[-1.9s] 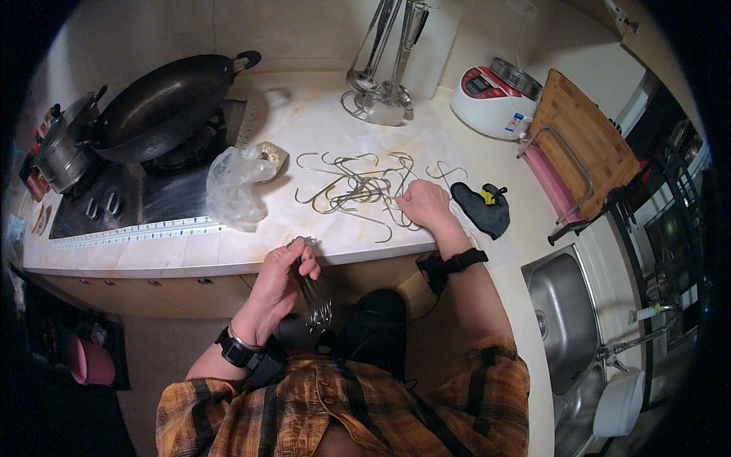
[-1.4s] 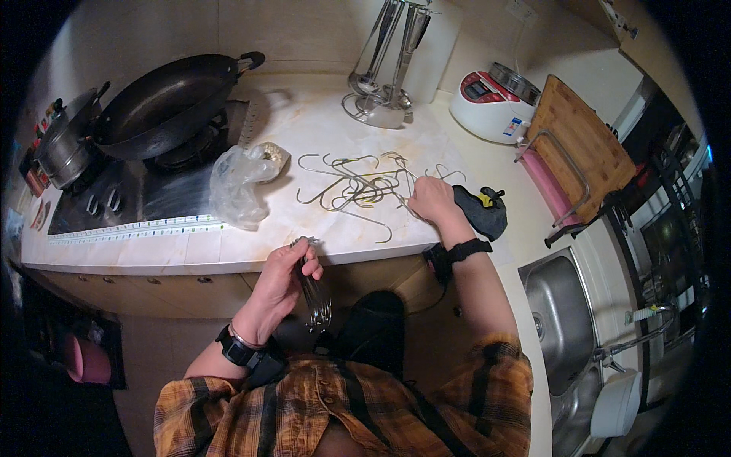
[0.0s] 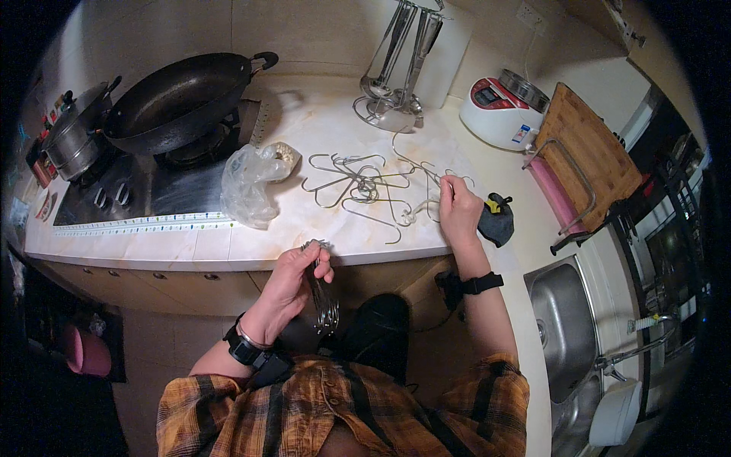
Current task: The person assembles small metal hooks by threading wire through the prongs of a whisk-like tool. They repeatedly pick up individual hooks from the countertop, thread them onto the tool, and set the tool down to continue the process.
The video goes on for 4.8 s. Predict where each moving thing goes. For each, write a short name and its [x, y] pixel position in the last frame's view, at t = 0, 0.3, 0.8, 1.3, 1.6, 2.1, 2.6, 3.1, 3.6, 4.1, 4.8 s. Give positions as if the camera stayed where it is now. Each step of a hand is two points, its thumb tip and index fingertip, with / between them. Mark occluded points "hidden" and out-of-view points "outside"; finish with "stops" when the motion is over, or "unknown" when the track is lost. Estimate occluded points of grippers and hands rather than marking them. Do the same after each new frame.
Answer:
bundle of metal S-hooks: [321, 292] [321, 292] [325, 273] [326, 278] [328, 276] [328, 283] [348, 298] [339, 287] [321, 282] [332, 294] [335, 293]
long metal S-hook: [415, 163] [403, 170] [383, 183] [443, 163] [407, 209] [354, 272] hidden hidden hidden hidden hidden
long metal S-hook: [428, 192] [428, 192] [428, 192] [428, 192] [428, 192] [428, 192] [428, 192] [428, 192] [428, 192] [429, 191] [418, 210]
left hand: [316, 241]/[326, 259] [315, 240]/[327, 258] [299, 225]/[313, 241] [306, 229]/[319, 246] [304, 227]/[322, 239] [303, 231]/[323, 245] [325, 240]/[338, 253] [321, 230]/[330, 254] [296, 230]/[305, 259] [324, 243]/[331, 270] [316, 229]/[329, 255]
right hand: [443, 182]/[446, 181] [436, 188]/[436, 189] [419, 203]/[415, 207] [475, 188]/[477, 183] [427, 238]/[418, 243] [398, 262]/[397, 271] [391, 271]/[393, 258] [388, 277]/[392, 275] [448, 264]/[451, 265] [434, 214]/[441, 215] [470, 221]/[461, 229]

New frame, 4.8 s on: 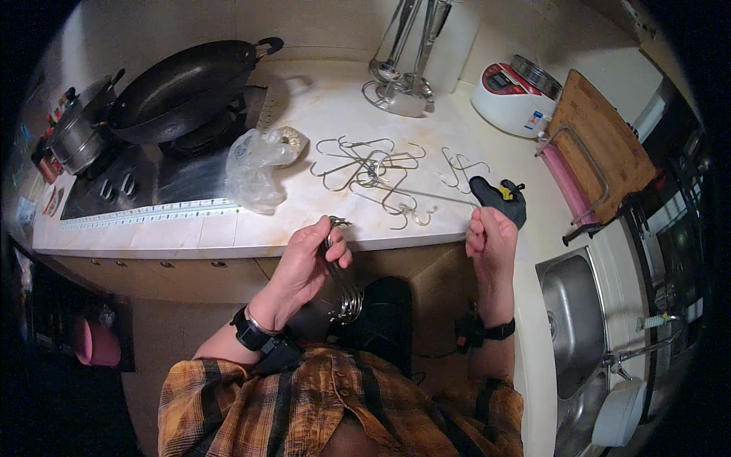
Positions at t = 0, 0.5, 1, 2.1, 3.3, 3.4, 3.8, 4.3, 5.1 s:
bundle of metal S-hooks: [342, 280] [328, 261] [298, 258] [260, 262] [237, 271] [236, 272] [245, 274] [263, 273] [269, 283]
long metal S-hook: [428, 195] [368, 233] [331, 235] [286, 236] [269, 243] [270, 246] [275, 253] [280, 256] hidden
left hand: [323, 214]/[336, 241] [296, 207]/[315, 220] [259, 210]/[275, 217] [219, 217]/[230, 223] [201, 236]/[214, 254] [200, 239]/[218, 255] [210, 241]/[218, 252] [217, 229]/[237, 234] [241, 237]/[257, 249]
right hand: [482, 207]/[472, 215] [427, 229]/[417, 244] [377, 234]/[371, 246] [333, 241]/[330, 249] [322, 235]/[318, 234] [328, 238]/[324, 232] [334, 248]/[329, 244] [317, 265]/[318, 268] [413, 167]/[412, 168]

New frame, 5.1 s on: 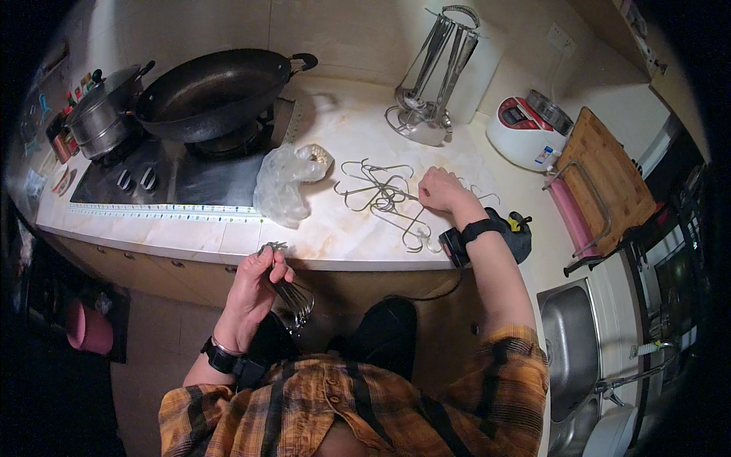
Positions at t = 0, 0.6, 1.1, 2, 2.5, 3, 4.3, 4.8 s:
bundle of metal S-hooks: [290, 294] [303, 298] [311, 298] [314, 299] [317, 297] [318, 294] [302, 279] [310, 279]
long metal S-hook: [396, 191] [395, 184] [420, 202] [436, 172] [442, 163] [374, 211] [318, 247] [334, 270]
left hand: [267, 246]/[281, 260] [286, 248]/[300, 265] [299, 249]/[309, 266] [304, 250]/[314, 268] [304, 246]/[316, 264] [305, 240]/[315, 259] [282, 233]/[298, 237] [264, 237]/[274, 254]
right hand: [429, 194]/[428, 195] [429, 191]/[430, 191] [452, 198]/[452, 199] [466, 186]/[466, 188] [462, 185]/[464, 191] [417, 231]/[413, 235] [355, 250]/[344, 248] [371, 265]/[367, 263]

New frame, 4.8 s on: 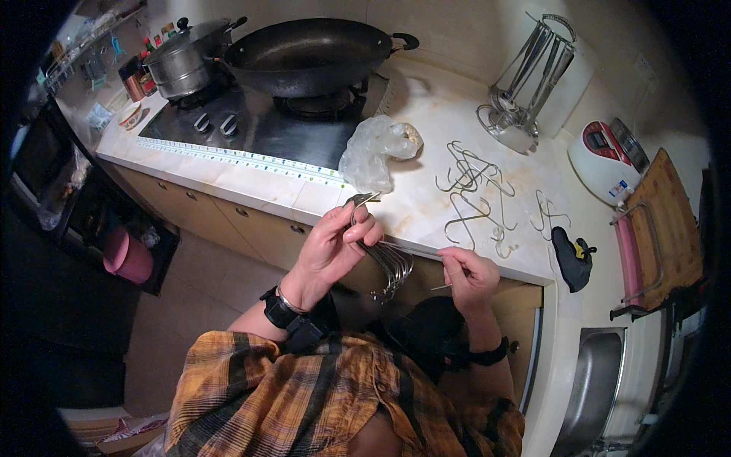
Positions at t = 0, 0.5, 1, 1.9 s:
bundle of metal S-hooks: [384, 254] [376, 257] [367, 266] [378, 273]
long metal S-hook: [409, 250] [383, 254] hidden hidden
left hand: [347, 201]/[354, 219] [344, 200]/[358, 219] [356, 201]/[365, 230] [380, 222]/[386, 242]
right hand: [444, 254]/[440, 252] [424, 255]/[429, 255] [508, 196]/[506, 195] [521, 172]/[523, 169]

